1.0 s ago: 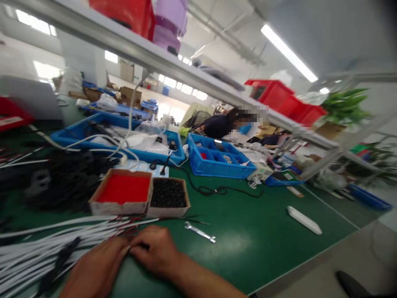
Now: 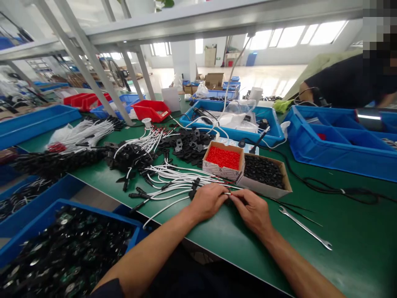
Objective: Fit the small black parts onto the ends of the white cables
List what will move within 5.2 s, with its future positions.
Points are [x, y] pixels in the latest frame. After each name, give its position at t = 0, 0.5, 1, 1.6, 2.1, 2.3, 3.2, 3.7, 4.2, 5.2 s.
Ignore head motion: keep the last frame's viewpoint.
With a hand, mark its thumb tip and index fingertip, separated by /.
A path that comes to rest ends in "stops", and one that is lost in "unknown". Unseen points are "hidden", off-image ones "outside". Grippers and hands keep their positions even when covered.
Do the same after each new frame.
white cable with black plug: [183, 199] [179, 158] hidden hidden hidden hidden hidden hidden hidden hidden
flat black plastic bracket: hidden hidden hidden hidden hidden hidden [240, 189] [258, 188] [258, 186] [226, 192]
left hand: [226, 196]/[226, 193] [181, 164]/[182, 160] unknown
right hand: [234, 197]/[232, 196] [230, 198]/[232, 186] [198, 196]/[202, 191] [210, 188]/[212, 185] [222, 196]/[221, 195] [225, 199]/[226, 201] [239, 193]/[243, 195] [263, 187]/[259, 182] [263, 187]/[259, 181] [232, 201]/[231, 193]

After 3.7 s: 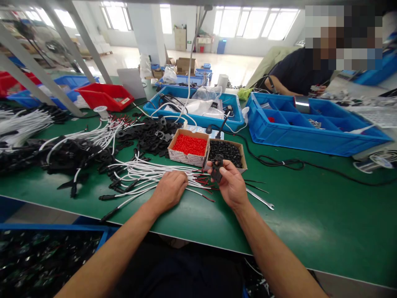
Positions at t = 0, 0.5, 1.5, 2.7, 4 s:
flat black plastic bracket: [216, 170] [216, 167] [190, 178] [140, 177] [140, 177]
left hand: [188, 185]/[188, 185] [182, 183]/[182, 182] [187, 184]/[187, 177] [192, 181]/[198, 176] [192, 181]/[196, 182]
right hand: [220, 168]/[217, 164] [220, 168]/[218, 163] [192, 186]/[193, 178] [212, 153]/[211, 150] [202, 180]/[202, 177]

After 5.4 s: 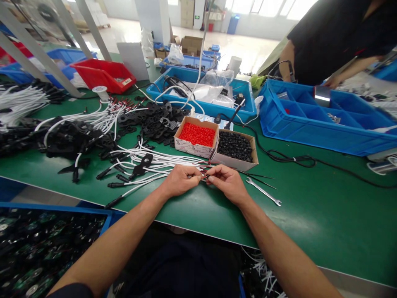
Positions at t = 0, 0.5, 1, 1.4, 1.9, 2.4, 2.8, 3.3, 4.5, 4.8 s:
small red cap: hidden hidden hidden hidden hidden hidden hidden [217, 165] [208, 174] [206, 176]
left hand: [197, 177]/[201, 182] [196, 178]/[200, 177] [195, 175]/[197, 172] [199, 180]/[203, 175] [198, 174]/[201, 173] [203, 179]/[204, 176] [200, 177]/[207, 173] [199, 172]/[207, 167] [203, 177]/[206, 178] [202, 178]/[203, 181]
right hand: [208, 179]/[208, 175] [205, 180]/[203, 177] [209, 175]/[205, 173] [205, 179]/[204, 176] [212, 174]/[206, 174] [201, 140]/[202, 137] [198, 137]/[200, 137] [217, 166]/[220, 164] [208, 177]/[210, 175] [209, 179]/[207, 177]

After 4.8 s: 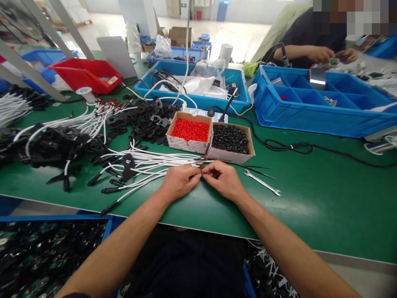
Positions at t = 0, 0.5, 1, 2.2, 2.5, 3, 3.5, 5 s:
white cable with black plug: [153, 177] [152, 178] [152, 178] [153, 178] [152, 178] [155, 167] [28, 75] hidden
flat black plastic bracket: [128, 166] [128, 166] [128, 166] [128, 166] [128, 166] [115, 177] hidden hidden
left hand: [198, 175]/[199, 178] [195, 176]/[200, 167] [196, 173]/[199, 173] [196, 176]/[196, 178] [196, 173]/[196, 175] [165, 171]/[169, 168] [43, 85]/[44, 94] [189, 171]/[189, 167]
right hand: [205, 175]/[203, 173] [200, 177]/[197, 176] [204, 173]/[204, 170] [200, 176]/[200, 176] [198, 175]/[197, 171] [214, 162]/[214, 161] [206, 168]/[204, 161] [217, 163]/[215, 165]

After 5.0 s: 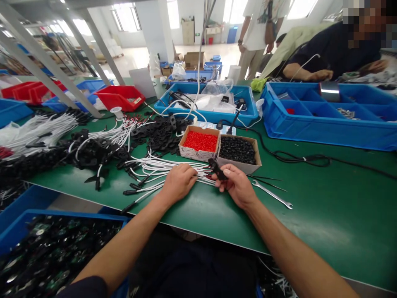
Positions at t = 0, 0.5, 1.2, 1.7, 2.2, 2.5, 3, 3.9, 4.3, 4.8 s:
flat black plastic bracket: [217, 170] [223, 165] [218, 164] [216, 166] [204, 172] [200, 173] [192, 174] [178, 176] stops
left hand: [198, 178]/[198, 174] [198, 173]/[196, 173] [197, 175]/[197, 176] [198, 175]/[197, 177] [200, 179]/[199, 166] [205, 177]/[204, 169] [189, 170]/[189, 153] [206, 183]/[212, 178] [203, 180]/[207, 177] [203, 179]/[207, 173]
right hand: [223, 171]/[221, 173] [230, 168]/[225, 165] [224, 169]/[219, 165] [220, 171]/[217, 166] [206, 182]/[208, 175] [202, 187]/[206, 179] [210, 176]/[207, 176] [230, 150]/[231, 148] [230, 147]/[228, 144] [218, 174]/[218, 170]

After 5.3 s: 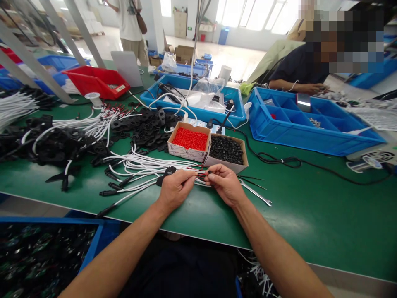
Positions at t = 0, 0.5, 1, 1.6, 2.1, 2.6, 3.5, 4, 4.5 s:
small black cap: [207, 173] [202, 177] [197, 181] hidden hidden hidden hidden hidden hidden
small red cap: hidden hidden hidden hidden hidden [201, 136] [214, 172] [213, 175] [200, 181]
left hand: [193, 178]/[198, 174] [193, 181]/[199, 176] [194, 181]/[195, 181] [199, 187]/[200, 187] [197, 186]/[199, 186] [196, 181]/[195, 182] [194, 179]/[194, 180] [194, 181]/[195, 182] [195, 185]/[196, 186]
right hand: [209, 176]/[210, 172] [203, 181]/[204, 177] [201, 183]/[198, 180] [196, 146]/[194, 143] [193, 144]/[193, 144] [202, 136]/[202, 138] [215, 176]/[218, 171] [213, 178]/[214, 176] [202, 184]/[201, 183]

